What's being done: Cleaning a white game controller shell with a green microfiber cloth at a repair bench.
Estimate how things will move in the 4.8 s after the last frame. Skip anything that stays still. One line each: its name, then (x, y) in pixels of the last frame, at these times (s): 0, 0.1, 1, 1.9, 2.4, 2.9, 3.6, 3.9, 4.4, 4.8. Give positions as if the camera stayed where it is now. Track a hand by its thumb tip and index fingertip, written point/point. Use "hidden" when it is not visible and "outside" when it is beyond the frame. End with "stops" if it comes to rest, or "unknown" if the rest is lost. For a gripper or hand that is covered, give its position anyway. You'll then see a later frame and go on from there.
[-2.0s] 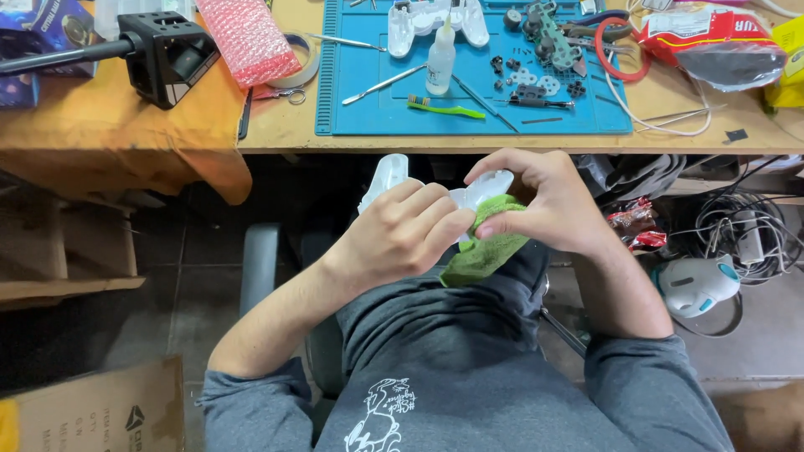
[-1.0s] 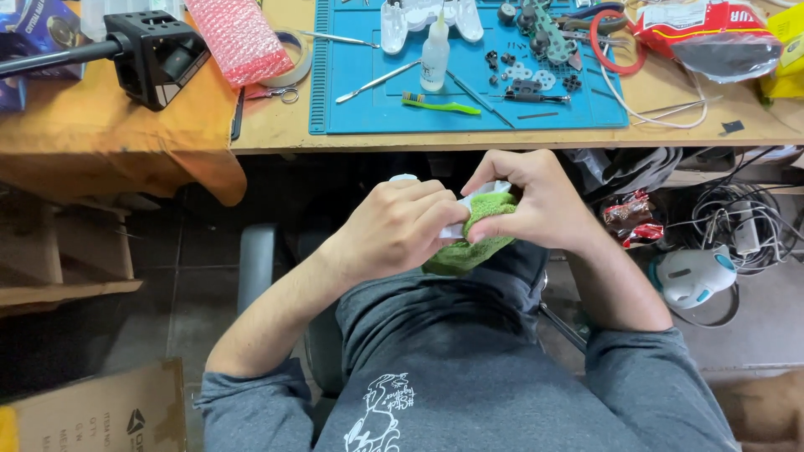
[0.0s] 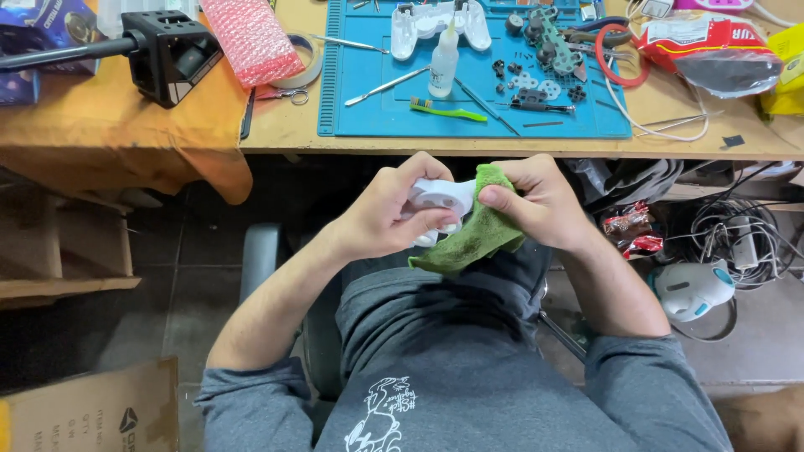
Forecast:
white game controller front shell: (436, 210) (430, 214) (429, 219) (440, 224) (435, 216) (435, 226) stops
left hand: (452, 212)/(446, 191) (451, 209)/(450, 188) (443, 170)/(449, 167) (437, 174)/(444, 168) (431, 173)/(434, 165) (447, 182)/(446, 176) (454, 182)/(460, 187) (446, 181)/(449, 181) (445, 179)/(455, 185) (479, 229)/(458, 183)
right hand: (477, 190)/(491, 213) (478, 190)/(492, 217) (467, 183)/(483, 200) (456, 206)/(447, 194) (451, 228)/(487, 228) (446, 245)/(455, 157) (464, 248)/(461, 198) (451, 238)/(461, 180) (451, 214)/(460, 182) (462, 226)/(463, 175)

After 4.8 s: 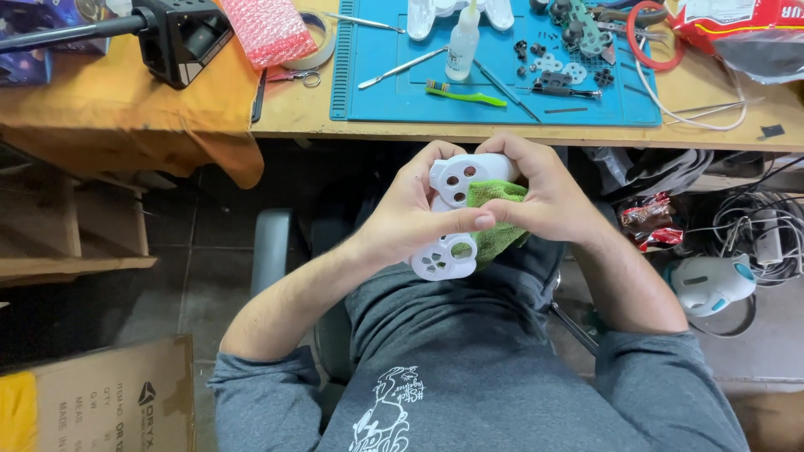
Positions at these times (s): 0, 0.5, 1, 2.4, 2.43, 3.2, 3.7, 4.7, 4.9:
white game controller front shell: (450, 218) (450, 220) (451, 217) (453, 218) (453, 218) (478, 213) (471, 213) (470, 175) (466, 174)
green microfiber cloth: (498, 220) (502, 222) (487, 233) (499, 235) (499, 235) (513, 222) (521, 218) (513, 231) (514, 220)
left hand: (494, 222)/(474, 173) (482, 195)/(476, 177) (460, 174)/(467, 173) (441, 160)/(465, 185) (440, 161)/(465, 185) (460, 175)/(492, 180) (470, 183)/(509, 208) (431, 177)/(458, 177) (430, 175)/(462, 175)
right hand: (476, 218)/(479, 164) (482, 219)/(475, 173) (459, 218)/(475, 169) (475, 225)/(457, 157) (473, 227)/(457, 157) (499, 220)/(524, 177) (505, 207)/(510, 133) (528, 191)/(530, 160) (536, 160)/(525, 173)

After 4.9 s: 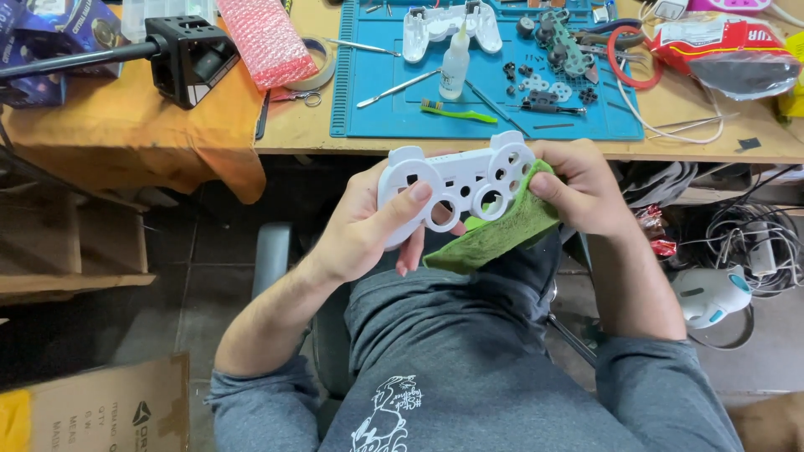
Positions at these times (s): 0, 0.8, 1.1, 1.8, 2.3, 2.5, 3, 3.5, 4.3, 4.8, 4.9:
white game controller front shell: (457, 183) (394, 184) (399, 192) (409, 190) (406, 185) (410, 190) (387, 178) (397, 184) (400, 220) (402, 244) (398, 242)
green microfiber cloth: (505, 229) (461, 247) (477, 241) (474, 238) (475, 240) (475, 236) (476, 239) (495, 229) (507, 265) (490, 296) (489, 294)
left hand: (423, 184)/(454, 185) (392, 177)/(428, 174) (420, 185)/(449, 188) (436, 176)/(465, 190) (427, 170)/(455, 184) (438, 177)/(461, 186) (383, 149)/(427, 167) (400, 161)/(444, 181) (436, 282)/(440, 245) (465, 308)/(453, 278) (466, 301)/(452, 274)
right hand: (524, 171)/(514, 184) (453, 227)/(478, 236) (465, 210)/(472, 198) (475, 193)/(489, 227) (472, 190)/(482, 227) (471, 189)/(482, 227) (483, 185)/(453, 186) (506, 205)/(493, 200) (504, 300)/(509, 274) (481, 311)/(480, 271) (477, 308)/(478, 276)

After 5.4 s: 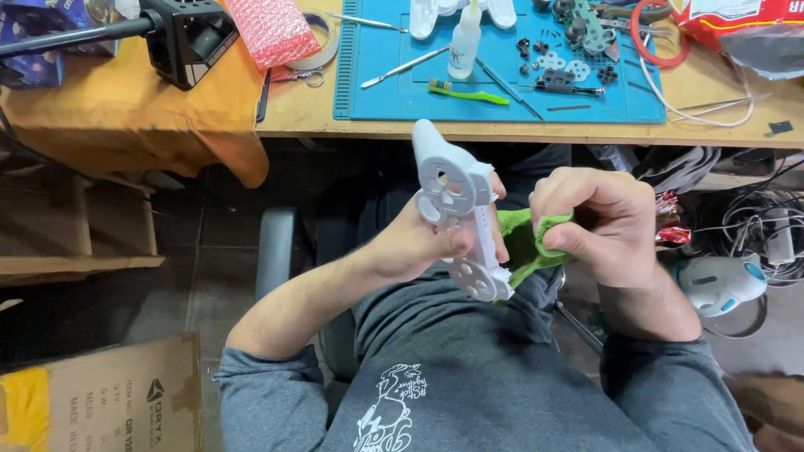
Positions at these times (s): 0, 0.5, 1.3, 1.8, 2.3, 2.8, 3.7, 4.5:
white game controller front shell: (462, 218) (477, 208) (476, 206) (478, 193) (485, 188) (480, 184) stops
green microfiber cloth: (525, 245) (512, 239) (523, 218) (530, 212) (527, 224) (522, 219) (510, 228) (512, 222)
left hand: (478, 249)/(506, 206) (477, 198)/(493, 167) (478, 198)/(485, 172) (490, 214)/(468, 179) (487, 222)/(474, 181) (479, 215)/(466, 175) (476, 208)/(466, 175) (486, 212)/(468, 178)
right hand: (539, 237)/(545, 232) (495, 252)/(538, 231) (507, 182)/(515, 134) (509, 188)/(532, 136) (494, 216)/(509, 158) (508, 180)/(510, 165) (487, 201)/(497, 175) (491, 180)/(502, 177)

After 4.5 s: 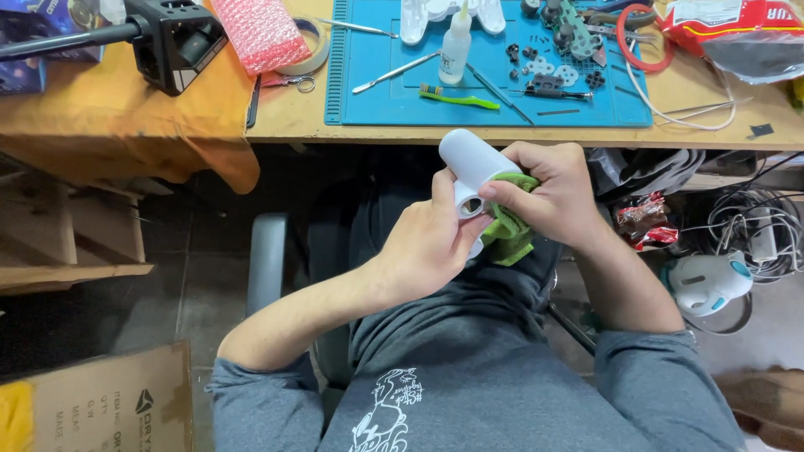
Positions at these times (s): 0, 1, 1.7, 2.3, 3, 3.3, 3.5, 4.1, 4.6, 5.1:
white game controller front shell: (475, 188) (459, 175) (463, 163) (466, 164) (492, 157) (483, 156) (474, 150) (472, 172) (443, 172) (460, 176)
green microfiber cloth: (507, 226) (519, 209) (505, 229) (505, 225) (513, 225) (508, 215) (503, 211) (501, 221) (486, 209) (504, 219)
left hand: (482, 216)/(463, 182) (470, 184)/(453, 143) (470, 202)/(450, 161) (474, 205)/(452, 159) (493, 206)/(468, 148) (488, 203)/(459, 156) (480, 205)/(452, 152) (481, 214)/(448, 162) (453, 210)/(429, 168) (473, 210)/(451, 165)
right hand: (485, 184)/(496, 181) (508, 160)/(511, 168) (470, 188)/(495, 167) (481, 184)/(497, 164) (523, 177)/(518, 153) (498, 163)/(507, 137) (513, 149)/(510, 161) (504, 164)/(521, 190) (459, 182)/(482, 172) (484, 187)/(493, 180)

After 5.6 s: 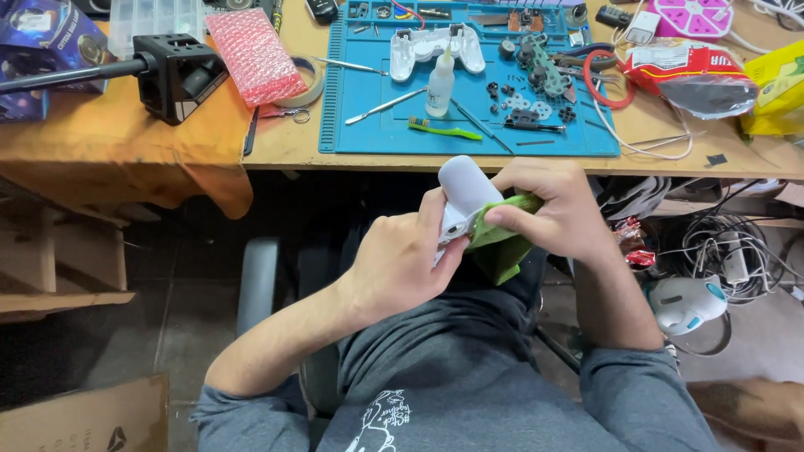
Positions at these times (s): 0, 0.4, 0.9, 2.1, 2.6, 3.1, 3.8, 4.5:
white game controller front shell: (461, 205) (450, 227) (444, 228) (442, 228) (443, 224) (459, 204) (464, 207) (467, 215)
green microfiber cloth: (501, 239) (493, 257) (491, 241) (493, 241) (484, 249) (487, 244) (491, 250) (484, 251)
left hand: (463, 239)/(448, 195) (453, 263)/(447, 218) (426, 238)/(448, 212) (452, 251)/(440, 229) (440, 224)/(433, 225) (430, 210)/(426, 215) (433, 228)/(439, 212) (445, 224)/(435, 225)
right hand: (473, 210)/(485, 202) (472, 231)/(469, 201) (481, 192)/(479, 206) (472, 209)/(477, 200) (453, 221)/(469, 214) (473, 203)/(494, 187) (453, 226)/(481, 185) (481, 200)/(492, 201)

